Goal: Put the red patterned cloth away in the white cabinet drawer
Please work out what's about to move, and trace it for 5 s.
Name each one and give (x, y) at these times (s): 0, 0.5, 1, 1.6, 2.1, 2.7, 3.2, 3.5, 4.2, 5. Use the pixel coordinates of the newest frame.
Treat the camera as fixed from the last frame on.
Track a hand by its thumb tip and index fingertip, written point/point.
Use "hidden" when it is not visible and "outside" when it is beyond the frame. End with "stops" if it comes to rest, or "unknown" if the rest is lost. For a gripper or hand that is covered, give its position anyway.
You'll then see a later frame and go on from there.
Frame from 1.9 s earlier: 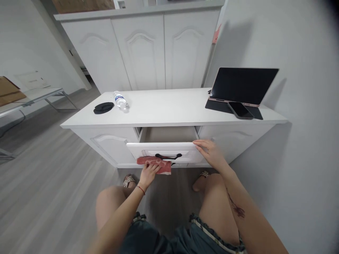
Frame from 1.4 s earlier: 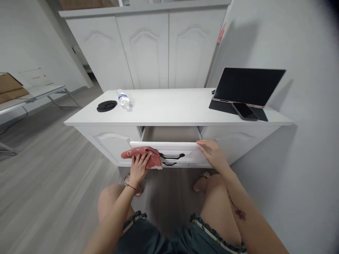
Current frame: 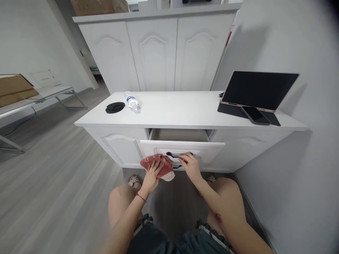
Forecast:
red patterned cloth: (158, 166) (163, 187) (169, 183) (174, 179) (177, 184) (168, 182) (173, 190) (174, 191) (180, 195) (191, 192)
white drawer with black handle: (180, 150) (179, 139) stops
left hand: (156, 177)/(164, 163) (162, 183)/(164, 177) (164, 179)/(164, 175) (155, 167)/(163, 169) (170, 177)/(172, 175) (150, 166)/(154, 169) (144, 182)/(151, 177) (148, 182)/(158, 182) (148, 216)/(159, 203) (172, 231)/(175, 210)
right hand: (180, 158)/(177, 158) (179, 144)/(176, 145) (181, 155)/(179, 151) (185, 170)/(183, 166) (185, 172)/(186, 167) (186, 180)/(185, 176) (200, 184)/(204, 181) (203, 200)/(202, 193) (213, 170)/(207, 166) (208, 170)/(201, 167)

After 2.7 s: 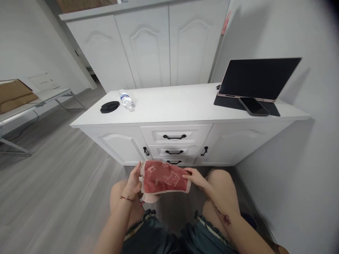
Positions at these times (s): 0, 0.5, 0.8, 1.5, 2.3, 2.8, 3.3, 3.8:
red patterned cloth: (163, 179) (166, 187) (167, 188) (172, 191) (181, 189) (177, 187) (171, 207) (162, 182)
left hand: (145, 163)/(149, 167) (136, 180)/(143, 175) (139, 180)/(148, 180) (138, 214)/(149, 200) (164, 226)/(167, 206) (162, 181)/(170, 169) (156, 187)/(164, 171) (158, 188)/(156, 184)
right hand: (182, 175)/(181, 172) (195, 179)/(198, 177) (197, 195)/(197, 188) (206, 166)/(201, 162) (198, 166)/(192, 164) (187, 212)/(180, 217) (177, 184)/(171, 176) (176, 157)/(174, 155)

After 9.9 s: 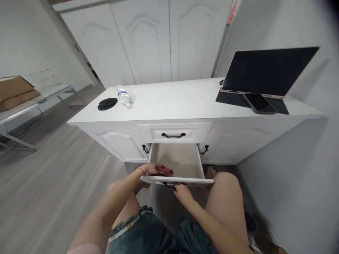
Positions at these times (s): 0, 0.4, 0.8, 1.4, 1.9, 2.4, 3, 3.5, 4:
red patterned cloth: (163, 171) (147, 165) (149, 169) (165, 161) (176, 162) (186, 162) (162, 161) (151, 167) (161, 169)
white drawer with black handle: (176, 182) (176, 182) (174, 175) (178, 166) stops
left hand: (157, 173)/(159, 171) (140, 173)/(143, 171) (154, 180)/(152, 166) (170, 170)/(169, 157) unknown
right hand: (175, 189)/(172, 185) (174, 188)/(173, 187) (174, 181)/(173, 181) (175, 174)/(172, 167) (178, 171)/(175, 160) (172, 176)/(166, 168) (177, 185)/(173, 170) (176, 183)/(173, 171) (177, 178)/(172, 169)

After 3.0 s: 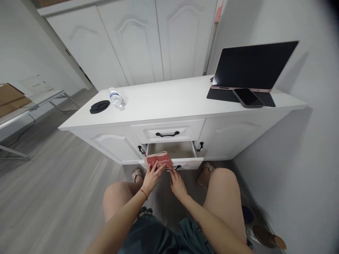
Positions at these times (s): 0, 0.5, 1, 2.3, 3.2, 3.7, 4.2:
red patterned cloth: (158, 161) (148, 168) (158, 169) (178, 169) (185, 172) (159, 170) (152, 165)
left hand: (155, 175)/(167, 167) (150, 181)/(155, 167) (168, 176)/(160, 166) (190, 171)/(176, 165) (178, 175)/(176, 167) (154, 170)/(152, 164) (141, 164)/(141, 157)
right hand: (174, 183)/(170, 169) (173, 182)/(170, 170) (174, 177)/(169, 168) (190, 159)/(188, 156) (190, 158)/(188, 157) (189, 159)/(187, 158) (182, 160)/(180, 157)

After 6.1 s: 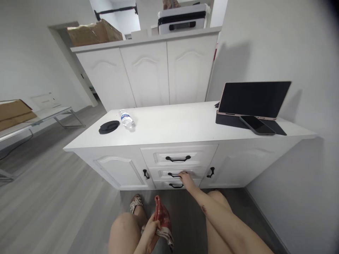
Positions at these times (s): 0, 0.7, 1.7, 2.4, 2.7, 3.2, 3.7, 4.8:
red patterned cloth: (163, 219) (172, 217) (171, 215) (170, 214) (164, 212) (157, 229) (121, 242) (161, 159)
white drawer with black handle: (179, 155) (179, 155) (179, 155) (179, 155) (179, 157) (181, 165) (183, 185) (188, 207)
white drawer with black handle: (177, 173) (179, 180) (179, 180) (179, 180) (179, 180) (179, 180) hidden hidden
left hand: (161, 228)/(163, 211) (169, 227)/(171, 206) (169, 223)/(170, 204) (167, 213)/(165, 204) (162, 212)/(159, 203) (144, 236)/(146, 222) (101, 253)/(108, 243) (157, 177)/(161, 171)
right hand: (181, 179)/(177, 177) (184, 213)/(178, 207) (188, 210)/(185, 210) (178, 164)/(176, 158) (178, 164)/(177, 162) (178, 172)/(178, 172) (182, 197)/(180, 195) (187, 225)/(182, 219)

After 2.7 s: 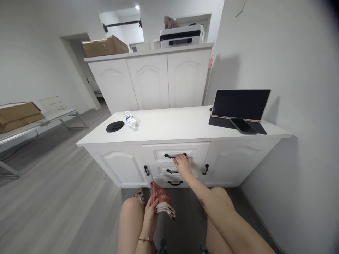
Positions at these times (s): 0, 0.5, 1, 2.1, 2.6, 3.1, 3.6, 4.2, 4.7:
red patterned cloth: (162, 200) (155, 210) (128, 209) (160, 153) (172, 176) (168, 171) (165, 157) (170, 153) (190, 154)
white drawer with black handle: (176, 153) (177, 160) (178, 176) (181, 191) stops
left hand: (160, 199)/(158, 192) (144, 214)/(146, 205) (113, 216)/(118, 209) (157, 166)/(160, 162) (177, 187)/(174, 187) (174, 185)/(174, 178) (170, 170)/(164, 155) (170, 165)/(171, 149) (190, 165)/(194, 152)
right hand: (174, 159)/(174, 157) (175, 165)/(174, 165) (177, 184)/(175, 183) (180, 205)/(176, 201) stops

